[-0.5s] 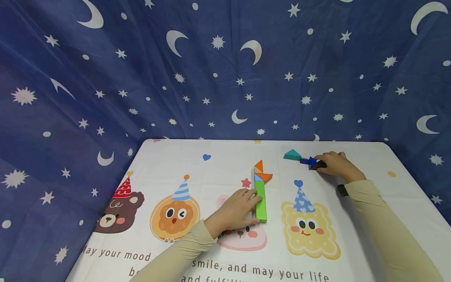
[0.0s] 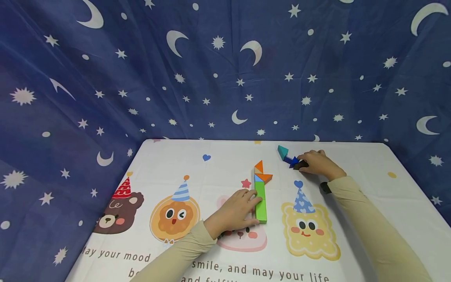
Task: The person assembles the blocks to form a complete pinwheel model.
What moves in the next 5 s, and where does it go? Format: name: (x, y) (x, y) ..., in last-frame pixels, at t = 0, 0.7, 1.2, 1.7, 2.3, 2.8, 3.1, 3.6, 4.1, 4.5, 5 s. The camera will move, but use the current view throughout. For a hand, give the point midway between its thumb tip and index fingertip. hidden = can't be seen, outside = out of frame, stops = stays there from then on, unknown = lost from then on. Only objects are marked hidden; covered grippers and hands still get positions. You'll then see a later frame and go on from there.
teal triangular block: (283, 151) (276, 146) (273, 145) (271, 144) (264, 146) (255, 149) (255, 149) (253, 146) (245, 143) stops
dark brown triangular block: (301, 164) (287, 158) (280, 152) (281, 151) (274, 147) (272, 146) (287, 157) (268, 154) (254, 152) stops
small dark blue triangular block: (288, 160) (273, 153) (271, 153) (264, 155) (264, 155) (264, 155) (264, 155) (255, 153) (242, 154) stops
small dark blue triangular block: (294, 161) (275, 162) (275, 162) (275, 162) (275, 162) (275, 162) (275, 162) (259, 158) (250, 164) stops
right hand: (298, 166) (285, 160) (278, 155) (280, 151) (274, 145) (272, 146) (286, 157) (266, 156) (252, 152) (265, 152) (266, 185)

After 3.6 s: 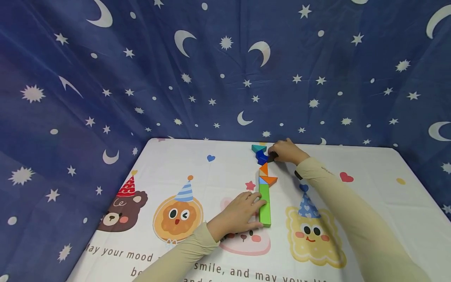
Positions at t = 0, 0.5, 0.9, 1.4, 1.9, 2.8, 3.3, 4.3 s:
dark brown triangular block: (273, 156) (259, 154) stops
small dark blue triangular block: (260, 155) (247, 156) stops
small dark blue triangular block: (264, 160) (254, 166) (254, 166) (254, 166) (254, 166) (255, 167) (250, 169) (250, 168)
left hand: (264, 214) (264, 214) (265, 213) (265, 213) (259, 202) (255, 164) (250, 167) (246, 167)
right hand: (271, 158) (257, 154) (271, 154) (271, 188) (264, 202) stops

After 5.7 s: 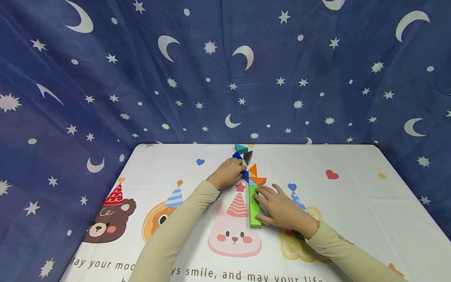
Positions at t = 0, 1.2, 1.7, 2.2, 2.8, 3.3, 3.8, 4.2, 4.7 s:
dark brown triangular block: (248, 157) (248, 157) (248, 157) (248, 157) (248, 157) (247, 158) (240, 161) (232, 165) (228, 170)
small dark blue triangular block: (237, 156) (237, 156) (237, 156) (239, 158) (227, 156) (223, 153) stops

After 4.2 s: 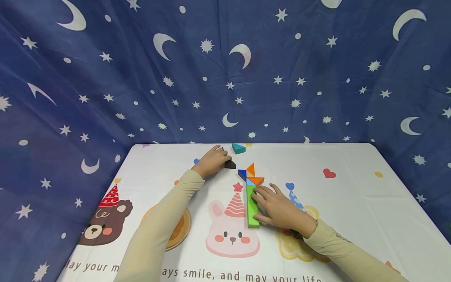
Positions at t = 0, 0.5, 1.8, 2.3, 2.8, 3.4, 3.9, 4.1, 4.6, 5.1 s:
dark brown triangular block: (230, 164) (226, 170) (233, 177) (233, 185) (231, 185) (231, 180) (238, 182) (239, 181) (239, 177) (239, 176)
left hand: (227, 161) (222, 170) (234, 178) (232, 182) (231, 179) (232, 182) (232, 182) (233, 180) (234, 176) (234, 174)

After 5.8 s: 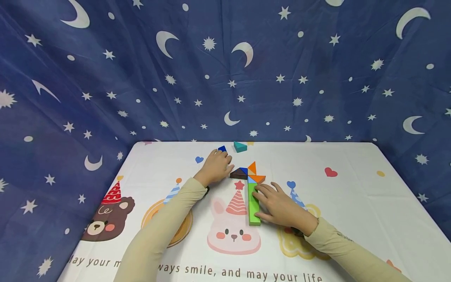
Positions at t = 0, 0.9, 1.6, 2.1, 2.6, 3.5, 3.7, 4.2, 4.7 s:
small dark blue triangular block: (222, 149) (223, 153) (213, 157) (217, 161) (222, 180) (239, 183) (239, 182) (236, 182) (235, 182)
left hand: (230, 164) (221, 149) (213, 155) (216, 160) (221, 179) (238, 179) (236, 178) (230, 178) (231, 147)

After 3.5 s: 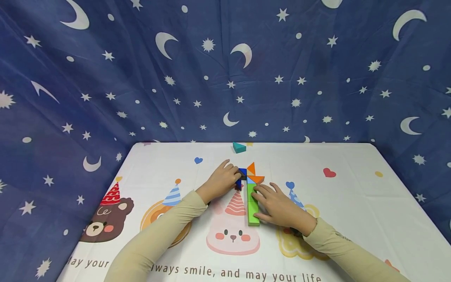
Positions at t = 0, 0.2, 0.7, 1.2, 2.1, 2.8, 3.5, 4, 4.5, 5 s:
teal triangular block: (239, 147) (239, 147) (239, 147) (239, 147) (235, 150) (212, 169) (231, 194) (239, 189) (236, 188) (243, 187)
left hand: (237, 179) (235, 179) (229, 178) (230, 147) (232, 148) (210, 169) (228, 195) (237, 191) (231, 190) (238, 188)

